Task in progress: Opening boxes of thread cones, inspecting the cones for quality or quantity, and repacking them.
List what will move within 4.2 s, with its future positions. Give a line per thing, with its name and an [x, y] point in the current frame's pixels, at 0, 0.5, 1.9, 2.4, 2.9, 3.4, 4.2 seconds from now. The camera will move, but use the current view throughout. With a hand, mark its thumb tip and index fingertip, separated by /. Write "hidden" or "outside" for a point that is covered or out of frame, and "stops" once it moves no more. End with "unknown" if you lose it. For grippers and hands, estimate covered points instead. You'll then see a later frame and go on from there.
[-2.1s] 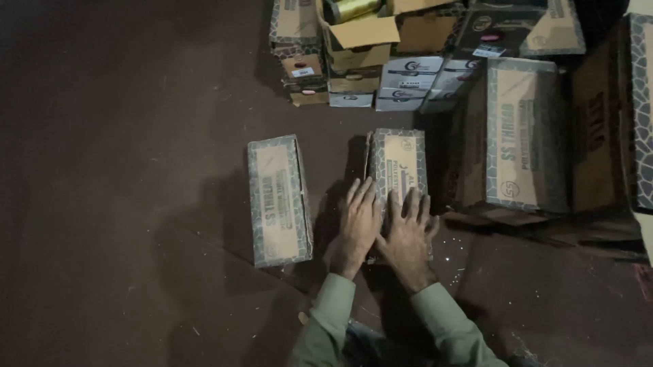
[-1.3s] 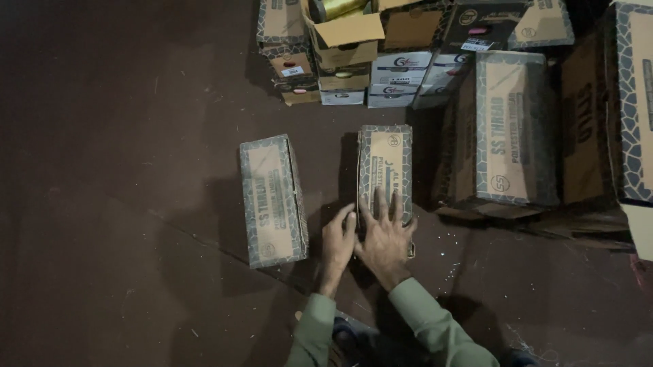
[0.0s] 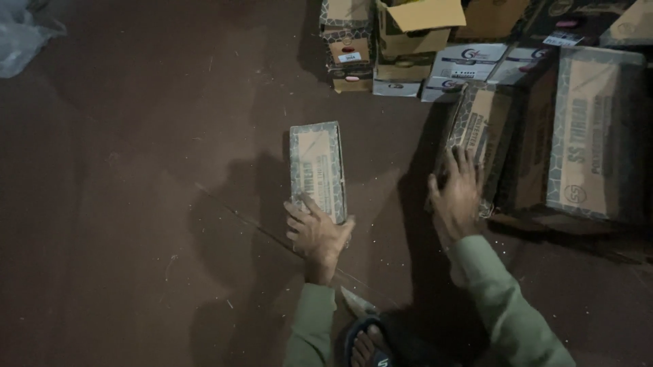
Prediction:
Al Bader cardboard thread box: [475, 148] [510, 142] stops
SS Thread cardboard box: [317, 178] [393, 191] [391, 198] [392, 203] [391, 204] [394, 203] [387, 202]
bunch of pink thread cones: hidden hidden [391, 189] [391, 189] [389, 194] [391, 183] [475, 183]
left hand: [354, 218]/[301, 196] [412, 229]/[373, 199] [395, 232]/[394, 214] [385, 262]/[384, 257] [381, 239]/[381, 230] [359, 200]/[360, 192] [376, 215]/[390, 202]
right hand: [433, 177]/[447, 151] [422, 210]/[422, 194] [409, 250]/[411, 214] [391, 216]/[386, 178] [387, 236]/[371, 175] [386, 215]/[380, 161] [457, 184]/[480, 154]

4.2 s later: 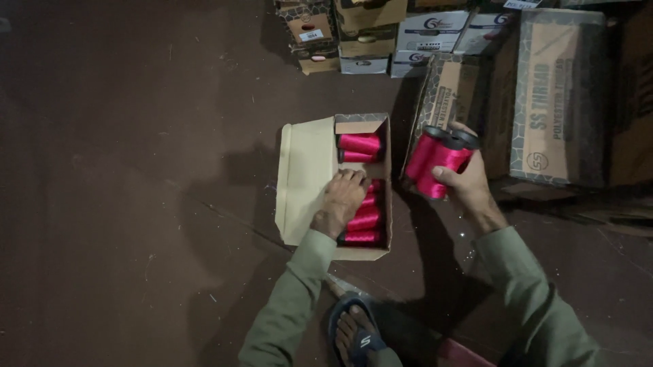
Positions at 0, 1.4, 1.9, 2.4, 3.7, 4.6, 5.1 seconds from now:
pink thread cone: [360, 143] [360, 143] [360, 143] [360, 143] [359, 160] stops
left hand: [352, 200]/[365, 185] [352, 180]/[355, 181] [353, 171]/[362, 157] [368, 191]/[370, 176] [359, 176]/[356, 145] [370, 180]/[371, 147] [369, 177]/[367, 149]
right hand: [422, 163]/[446, 130] [442, 161]/[459, 141] [445, 161]/[460, 141] [442, 163]/[459, 144] [445, 160]/[456, 141] [448, 162]/[462, 143] [448, 162]/[463, 143]

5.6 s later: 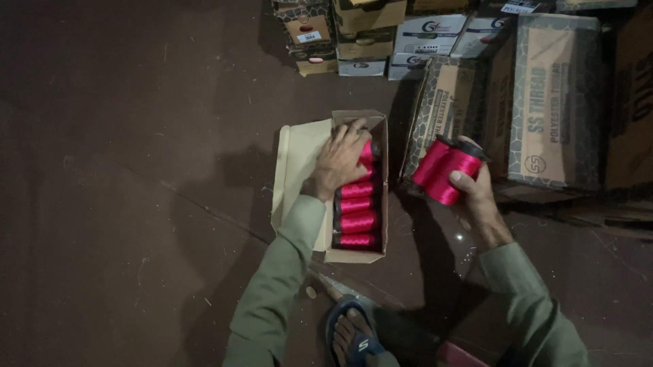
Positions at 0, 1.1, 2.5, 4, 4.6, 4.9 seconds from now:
bunch of pink thread cones: [447, 170] [446, 173] [444, 175] [430, 177] [421, 177] [399, 194]
left hand: [361, 169]/[369, 139] [362, 156]/[363, 136] [350, 156]/[354, 147] [383, 166]/[369, 142] [379, 156]/[384, 146] [379, 193]/[368, 162]
right hand: [449, 167]/[462, 149] [447, 171]/[460, 153] [443, 171]/[458, 153] [431, 175]/[442, 158] [430, 174]/[428, 153] [409, 181]/[388, 172]

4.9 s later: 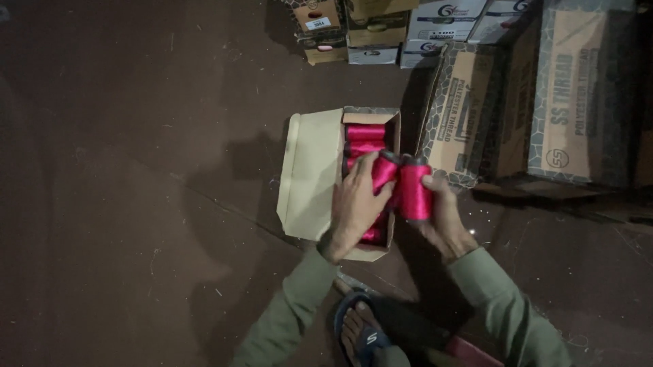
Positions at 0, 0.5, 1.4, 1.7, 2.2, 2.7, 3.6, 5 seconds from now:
bunch of pink thread cones: [412, 189] [416, 188] [421, 188] [421, 188] [397, 198] [422, 180] [366, 197] [363, 197]
pink thread cone: [382, 172] [362, 192] [364, 237] [366, 240] [357, 237] stops
left hand: [391, 187]/[379, 154] [364, 195]/[349, 157] [359, 240]/[362, 226] [363, 242]/[368, 232] [393, 193]/[378, 174] [370, 227]/[379, 211] [364, 236]/[369, 223] [345, 241]/[315, 228]
right hand: [423, 176]/[401, 165] [406, 188]/[412, 170] [405, 183]/[415, 161] [403, 183]/[412, 163] [374, 199]/[385, 179] [412, 168]/[419, 164] [372, 218]/[373, 189] [373, 148]/[372, 137]

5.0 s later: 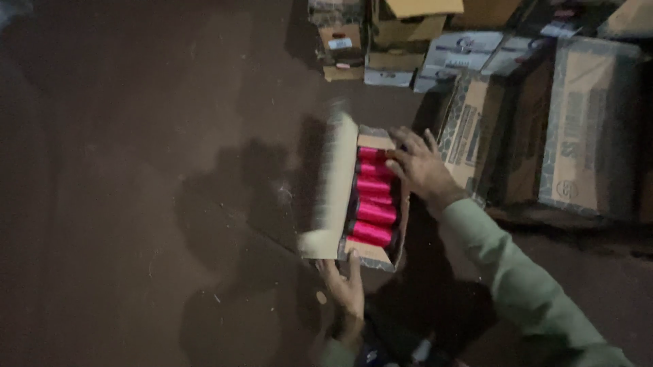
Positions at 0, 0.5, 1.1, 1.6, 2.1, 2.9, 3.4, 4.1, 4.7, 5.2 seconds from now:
SS Thread cardboard box: [372, 199] [378, 198] [375, 196] [370, 198] [449, 143] [482, 140] [516, 39] stops
left hand: [354, 253]/[324, 238] [402, 264]/[355, 227] [399, 259]/[347, 221] [348, 253]/[336, 229] [404, 219]/[380, 183] [446, 189]/[426, 158] [416, 194]/[423, 167] outside outside outside
right hand: [387, 164]/[386, 153] [408, 181]/[407, 163] [408, 196]/[414, 173] [390, 236]/[398, 215] [459, 212]/[481, 187] [479, 126]/[470, 71] [480, 55]/outside outside outside outside

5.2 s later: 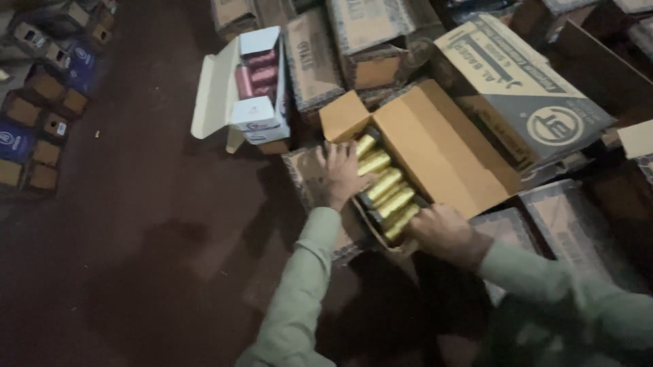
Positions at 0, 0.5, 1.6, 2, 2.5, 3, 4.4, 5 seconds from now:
bunch of gold thread cones: [362, 146] [359, 150] [297, 128] [313, 126] [350, 143] [298, 126] [273, 125] [279, 126]
gold thread cone: [393, 204] [393, 204] [371, 189] [369, 179] [399, 147] [385, 128] [383, 155] [380, 162]
left hand: [375, 176]/[354, 144] [369, 179]/[350, 154] [311, 144]/[304, 134] [326, 148]/[317, 136] [368, 158]/[359, 135] [311, 130]/[307, 116] [284, 135]/[279, 115] [292, 139]/[288, 115]
right hand: [420, 236]/[422, 233] [399, 217]/[381, 189] [373, 214]/[360, 180] [375, 199]/[357, 171] [347, 151]/[368, 131] [340, 130]/[362, 118] [388, 134]/[375, 143] [375, 177]/[385, 164]

